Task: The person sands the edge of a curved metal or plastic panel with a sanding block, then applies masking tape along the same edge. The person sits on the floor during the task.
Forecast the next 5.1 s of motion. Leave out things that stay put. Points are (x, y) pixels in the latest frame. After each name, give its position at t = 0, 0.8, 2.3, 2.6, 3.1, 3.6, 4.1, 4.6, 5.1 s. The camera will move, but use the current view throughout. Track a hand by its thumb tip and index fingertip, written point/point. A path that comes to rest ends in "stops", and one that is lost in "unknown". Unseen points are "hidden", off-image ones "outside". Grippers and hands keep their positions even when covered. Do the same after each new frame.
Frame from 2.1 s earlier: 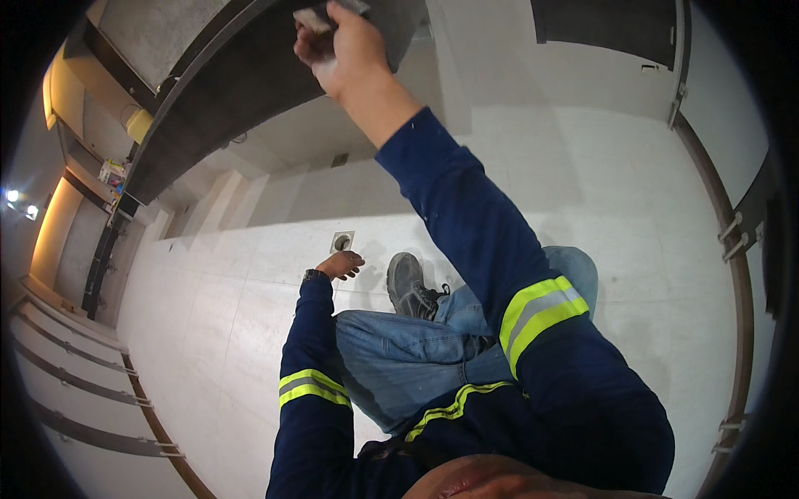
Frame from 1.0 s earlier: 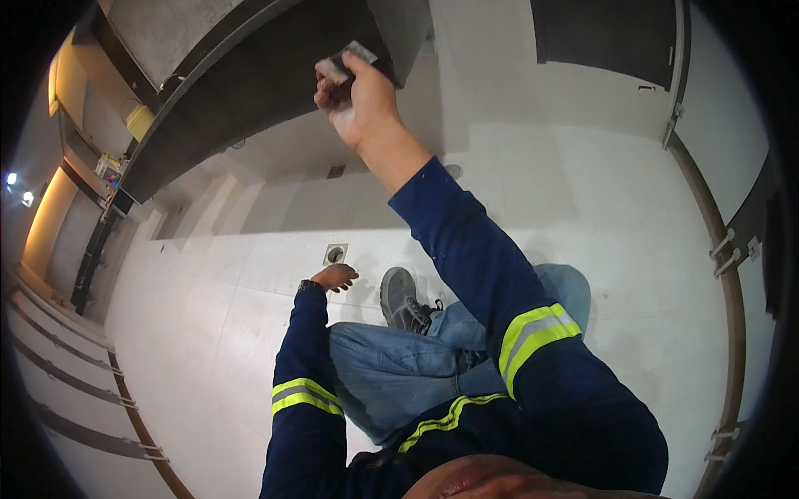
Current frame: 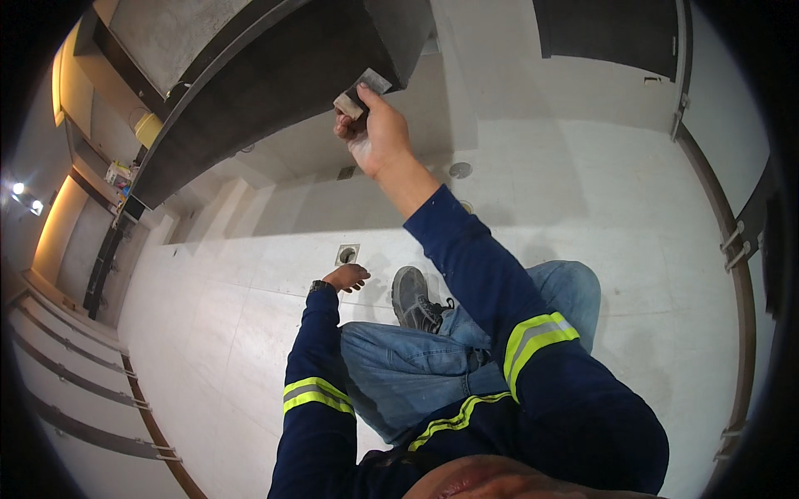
small sanding block with flat scraper blade: (362, 94) (363, 85) (460, 47) (430, 57) (398, 69) (406, 69) outside outside (384, 11)
left hand: (369, 274)/(367, 276) (368, 274)/(366, 276) (363, 281)/(361, 284) (358, 289)/(356, 294) (360, 295)/(361, 299) (364, 280)/(365, 277) (362, 290)/(360, 293) (363, 289)/(362, 292) (366, 278)/(362, 271)
right hand: (364, 75)/(350, 84) (362, 75)/(348, 82) (469, 36)/(459, 41) (443, 61)/(440, 59) (415, 80)/(414, 76) (417, 67)/(413, 61) (393, 5)/outside (388, 5)/outside (398, 13)/(384, 0)

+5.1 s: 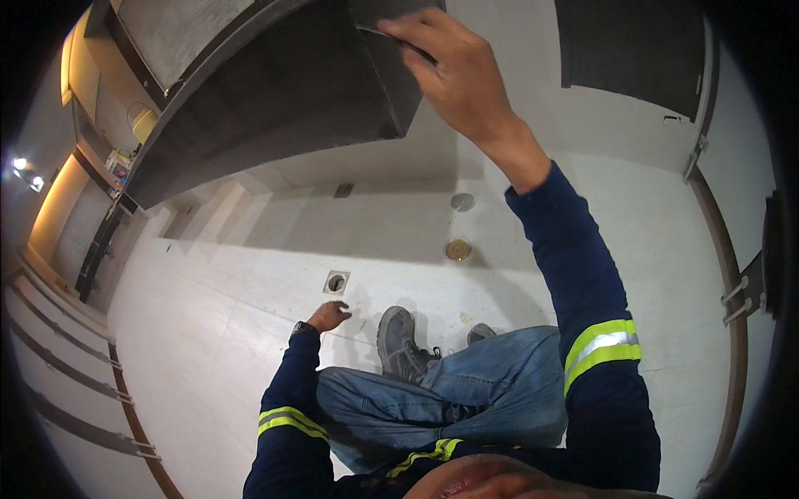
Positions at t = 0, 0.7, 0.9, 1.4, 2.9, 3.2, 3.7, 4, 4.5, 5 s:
roll of cream masking tape: hidden hidden hidden hidden (450, 201) (432, 243) (344, 316) (333, 320) (340, 328) (339, 332)
left hand: (352, 312)/(349, 303) (470, 245)/(494, 189) (431, 133)/(415, 55) (348, 98)/(275, 67) (286, 20)/(268, 1) (418, 261)/(408, 194) (332, 294)/(339, 294) (319, 304)/(328, 300) (324, 321)/(337, 305) (320, 326)/(334, 310)
right hand: (404, 37)/(386, 18) outside outside outside (459, 195)/(454, 195) (452, 235)/(443, 235) (394, 8)/(389, 31) outside outside outside

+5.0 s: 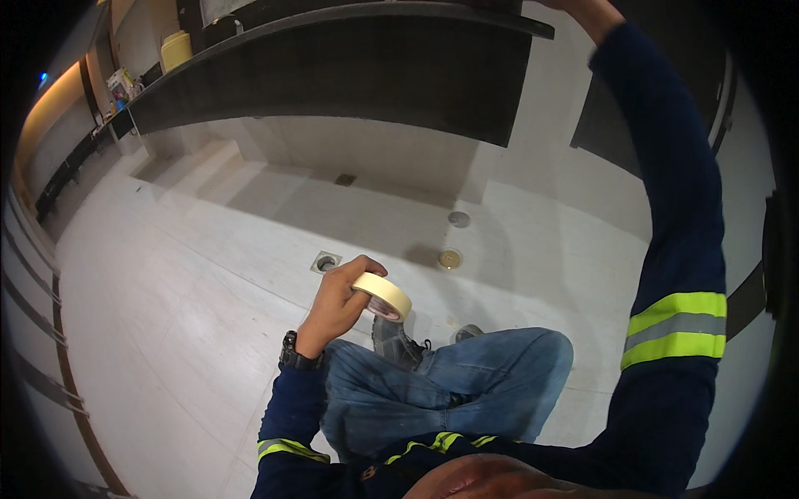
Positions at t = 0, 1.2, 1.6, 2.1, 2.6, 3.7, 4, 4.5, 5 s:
roll of cream masking tape: (382, 297) (379, 293) (385, 292) (390, 296) (390, 296) (377, 300) (374, 299) (367, 295) (443, 320)
left hand: (364, 287)/(380, 274) (362, 286)/(376, 274) (368, 289)/(383, 274) (375, 292)/(388, 277) (375, 291)/(392, 274) (365, 294)/(380, 280) (363, 291)/(376, 280) (359, 286)/(369, 276) (433, 300)/(446, 292)
right hand: outside/(477, 5) outside outside outside outside/(540, 4) (555, 52)/(563, 39) (504, 43)/(523, 36) (499, 247)/(486, 199) (512, 342)/(517, 302)

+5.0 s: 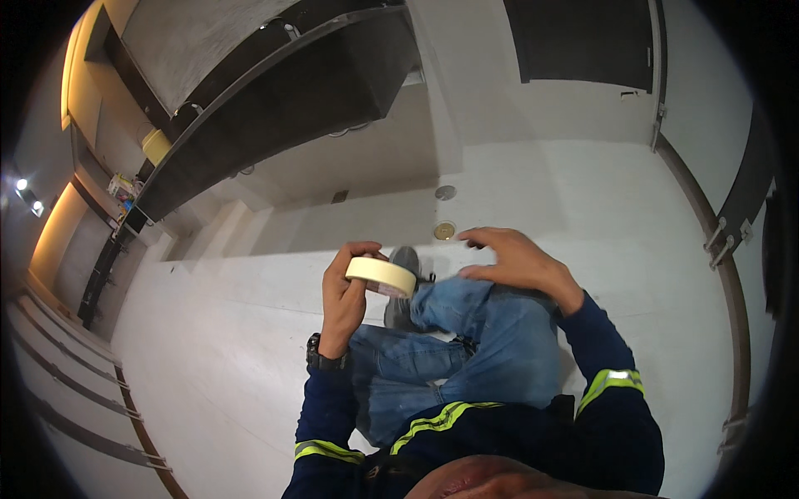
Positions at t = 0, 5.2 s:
roll of cream masking tape: (381, 277) (494, 99)
left hand: (364, 262)/(376, 253) (431, 170)/(393, 107)
right hand: (463, 281)/(465, 243) (510, 98)/(493, 103)

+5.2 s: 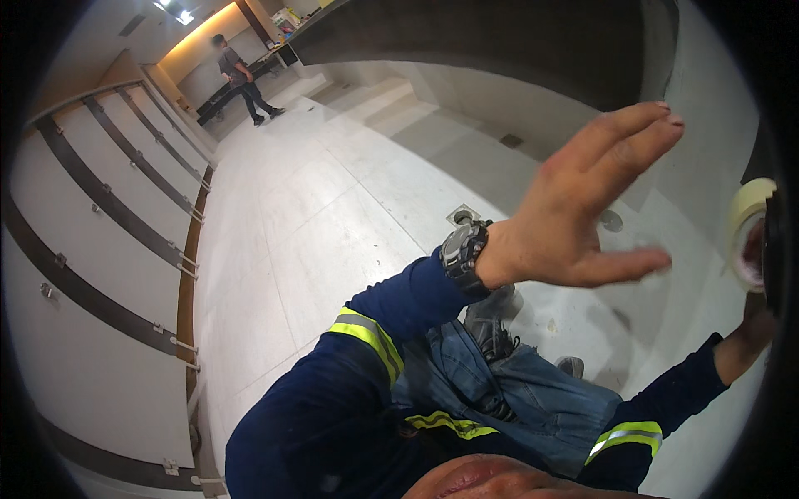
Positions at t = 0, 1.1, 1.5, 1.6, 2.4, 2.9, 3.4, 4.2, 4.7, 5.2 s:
roll of cream masking tape: (752, 235) (557, 184) (565, 177) (571, 183) (597, 227) (606, 207) (613, 205) (624, 202) (622, 198) (612, 173)
left hand: (652, 276)/(681, 149) (486, 137)/(576, 165) (483, 132)/(538, 132) (502, 141)/(534, 119) (587, 179)/(587, 168) (591, 205)/(578, 191) (594, 212)/(576, 195) (506, 262)/(501, 265) (512, 268)/(508, 264) (560, 158)/(566, 134)
right hand: (765, 261)/(746, 232) (598, 232)/(593, 167) (601, 201)/(593, 154) (606, 193)/(595, 150) (605, 212)/(608, 141) (603, 202)/(593, 189) (608, 207)/(595, 197) (624, 184)/(603, 159) (610, 186)/(595, 156) (600, 186)/(619, 108)

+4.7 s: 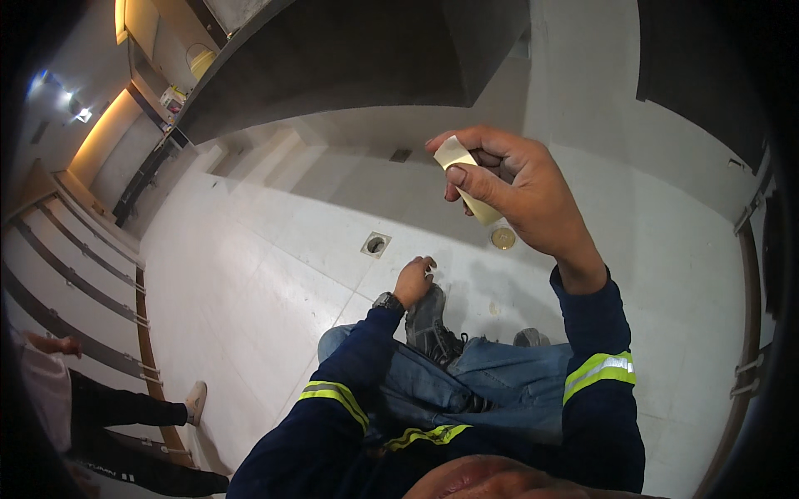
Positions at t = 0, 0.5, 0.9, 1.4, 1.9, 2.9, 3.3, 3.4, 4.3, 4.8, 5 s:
roll of cream masking tape: (471, 182) (456, 163) (455, 148) (461, 173) (458, 171) (451, 163) (452, 161) (453, 162) (452, 160) (455, 157) (455, 171)
left hand: (435, 273)/(430, 271) (409, 170)/(413, 144) (429, 143)/(424, 130) outside outside outside outside outside outside outside outside
right hand: (450, 178)/(434, 156) (446, 181)/(448, 101) (437, 172)/(447, 81) (444, 195)/(476, 132) (439, 207)/(462, 141) (432, 206)/(447, 144) (432, 204)/(447, 143) (432, 203)/(446, 143) (435, 201)/(447, 139) (439, 195)/(467, 133) (461, 176)/(486, 130)

